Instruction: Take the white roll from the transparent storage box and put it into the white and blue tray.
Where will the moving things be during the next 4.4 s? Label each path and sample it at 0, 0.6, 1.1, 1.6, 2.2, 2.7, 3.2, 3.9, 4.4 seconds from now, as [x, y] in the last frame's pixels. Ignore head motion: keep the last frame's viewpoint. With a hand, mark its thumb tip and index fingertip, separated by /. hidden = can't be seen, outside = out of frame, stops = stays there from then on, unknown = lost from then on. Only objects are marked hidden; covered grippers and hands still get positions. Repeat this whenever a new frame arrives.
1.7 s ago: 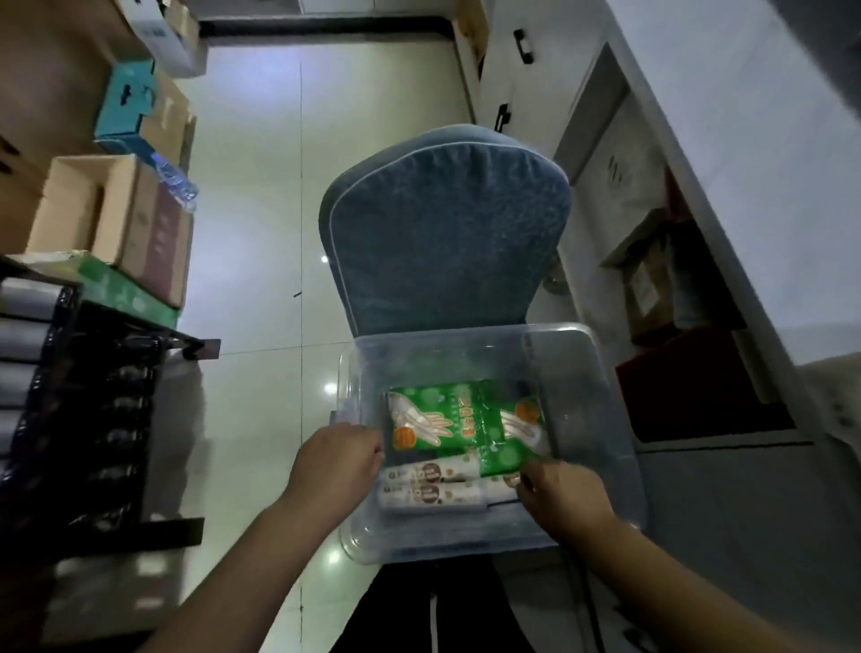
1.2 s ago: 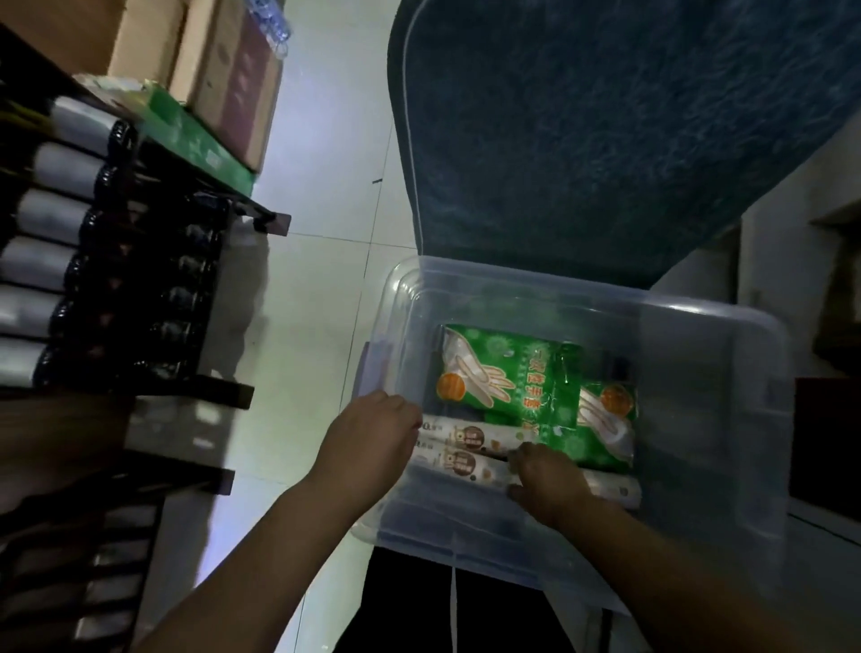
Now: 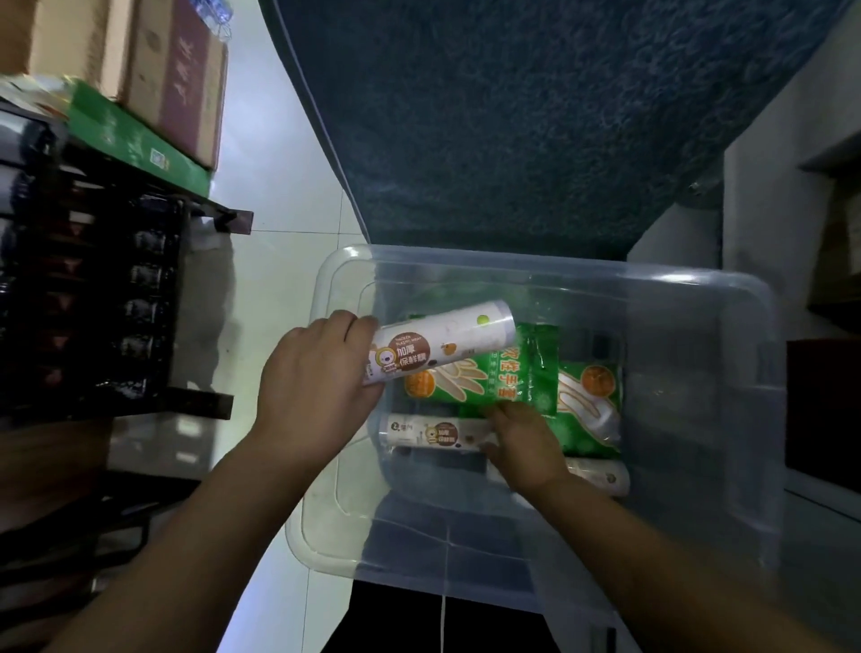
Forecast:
white roll with printed label: [424, 343] [430, 368] [702, 581] hidden hidden hidden hidden hidden hidden
white roll with printed label: [439, 434] [496, 438] outside hidden hidden hidden hidden hidden hidden
left hand: [370, 395]/[362, 341] [366, 439]/[356, 368] outside unknown
right hand: [483, 442]/[484, 411] [515, 503]/[545, 474] outside unknown

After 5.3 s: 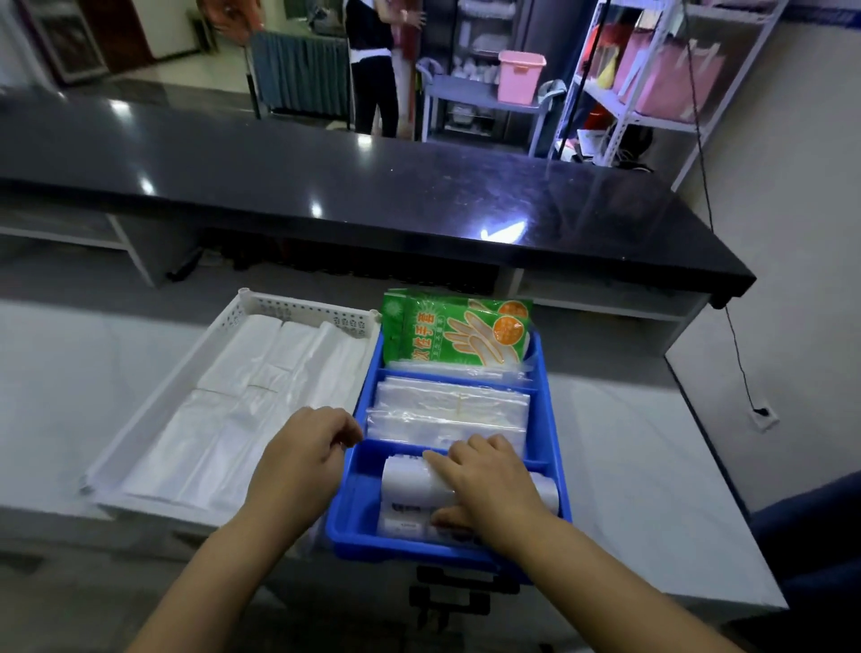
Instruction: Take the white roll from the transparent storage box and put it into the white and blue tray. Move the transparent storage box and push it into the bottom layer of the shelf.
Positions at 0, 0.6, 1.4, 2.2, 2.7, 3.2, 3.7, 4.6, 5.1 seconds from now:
left hand: [337, 435]/[362, 436] [262, 596]/[262, 593] unknown
right hand: [430, 507]/[425, 445] [351, 493]/[352, 471] outside outside outside outside outside unknown

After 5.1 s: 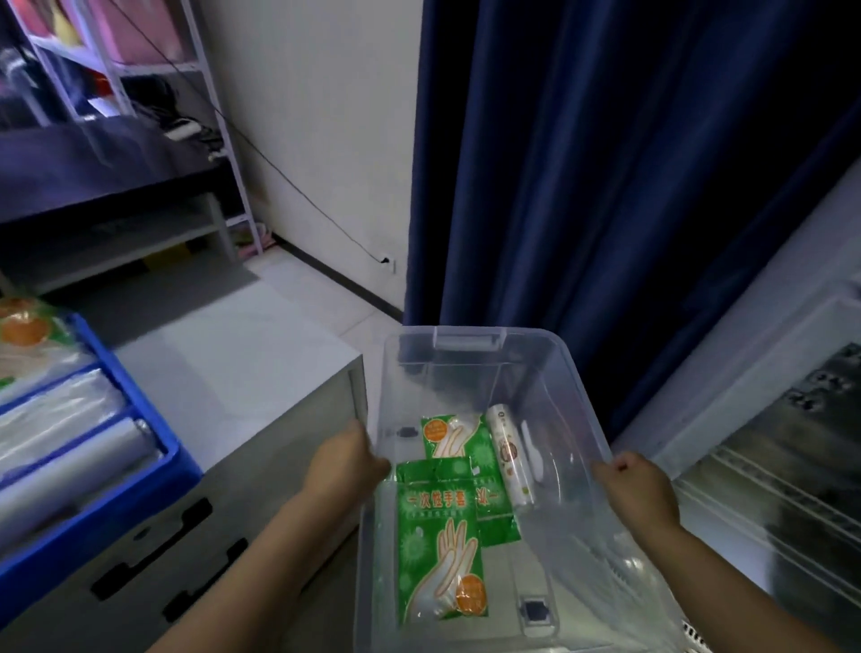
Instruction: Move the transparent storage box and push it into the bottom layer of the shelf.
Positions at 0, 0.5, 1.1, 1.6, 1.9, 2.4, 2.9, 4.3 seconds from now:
transparent storage box: [500, 498] [488, 365] [439, 274] [366, 232] [333, 219] [275, 185] [199, 164] outside
left hand: [378, 458]/[361, 448] [400, 327]/[387, 320] [369, 267]/[362, 263] [305, 231]/[299, 230] [274, 220]/[268, 219] [226, 190]/[219, 187] [142, 164]/[136, 163] outside
right hand: [591, 459]/[605, 484] [555, 328]/[563, 342] [478, 236]/[486, 239] [401, 199]/[408, 198] [362, 188]/[368, 186] [291, 153]/[300, 153] [219, 138]/[228, 135] outside

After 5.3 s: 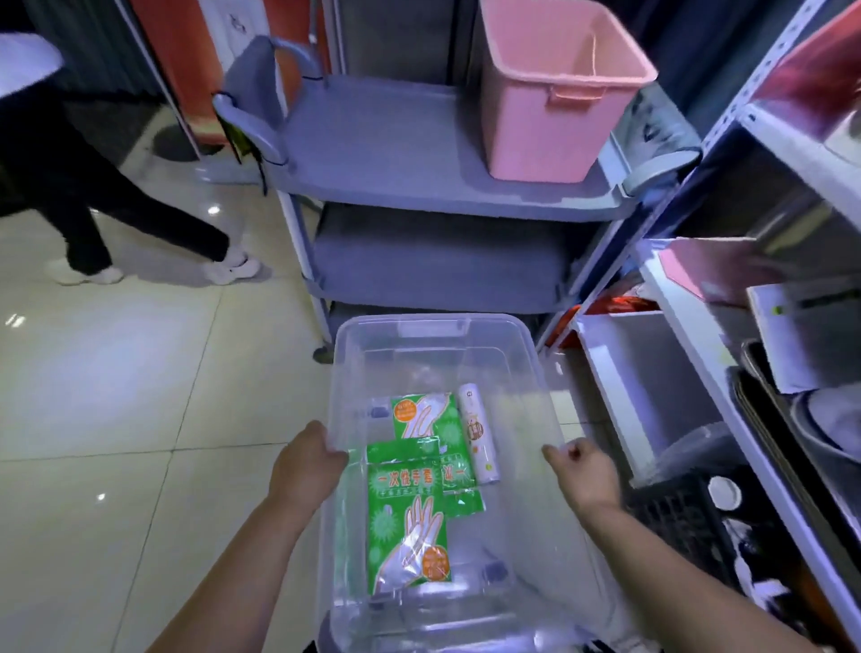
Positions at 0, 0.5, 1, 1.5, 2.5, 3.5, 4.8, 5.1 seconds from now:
transparent storage box: [455, 485] [485, 422] [506, 418] [503, 433] [520, 443] stops
transparent box lid: [689, 452] [689, 452] [689, 452] [689, 452] [692, 459] [534, 412] [522, 451] [521, 451]
left hand: [338, 454]/[325, 449] [414, 360]/[405, 354] [459, 382]/[454, 378] [465, 414]/[461, 411] [537, 382]/[542, 380] [526, 386]/[524, 380] [483, 445]/[503, 425] [482, 448]/[506, 429]
right hand: [547, 448]/[560, 466] [571, 419]/[577, 427] [569, 420]/[572, 425] [559, 440]/[558, 443] [704, 422]/[705, 436] [515, 445]/[528, 445] [546, 506]/[556, 519] [544, 505]/[541, 522]

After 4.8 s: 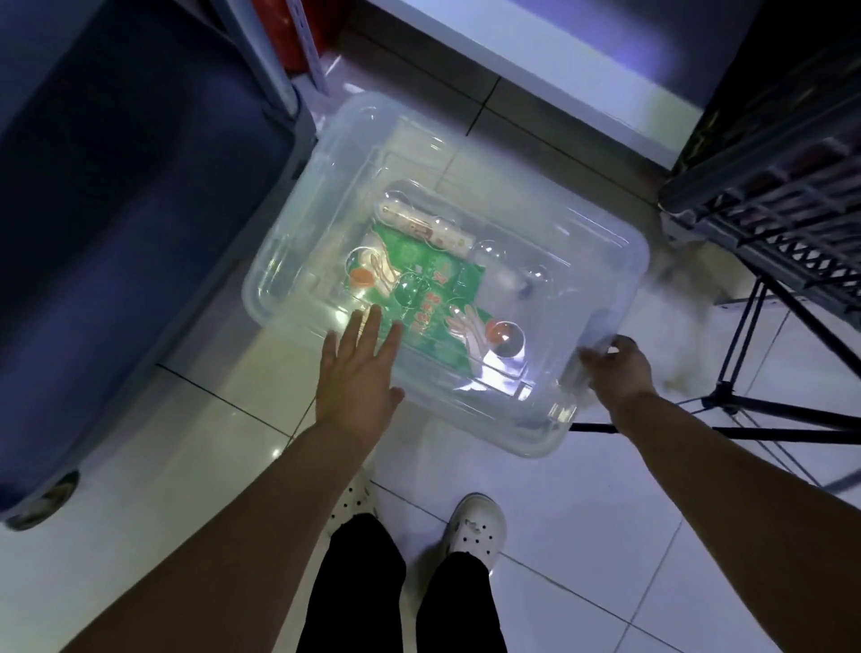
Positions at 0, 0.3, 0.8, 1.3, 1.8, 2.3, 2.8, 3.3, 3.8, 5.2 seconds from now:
transparent storage box: [441, 289] [441, 289] [441, 289] [441, 289] [447, 285] [444, 292] [474, 298] outside outside outside
transparent box lid: [447, 273] [446, 274] [450, 281] [451, 282] [452, 280] [447, 282] [477, 286] outside outside outside
left hand: [403, 381]/[396, 312] [407, 384]/[405, 312] [380, 343]/[373, 281] [327, 215]/[271, 200] [314, 215]/[295, 202] [301, 306]/[263, 324] [308, 288]/[289, 295] outside outside outside
right hand: [577, 348]/[599, 342] [570, 347]/[579, 363] [583, 349]/[602, 360] [587, 348]/[599, 353] [585, 341]/[585, 360] [568, 352]/[585, 370] [640, 414]/[659, 436] [736, 329]/[742, 338] [609, 96]/[634, 97] outside

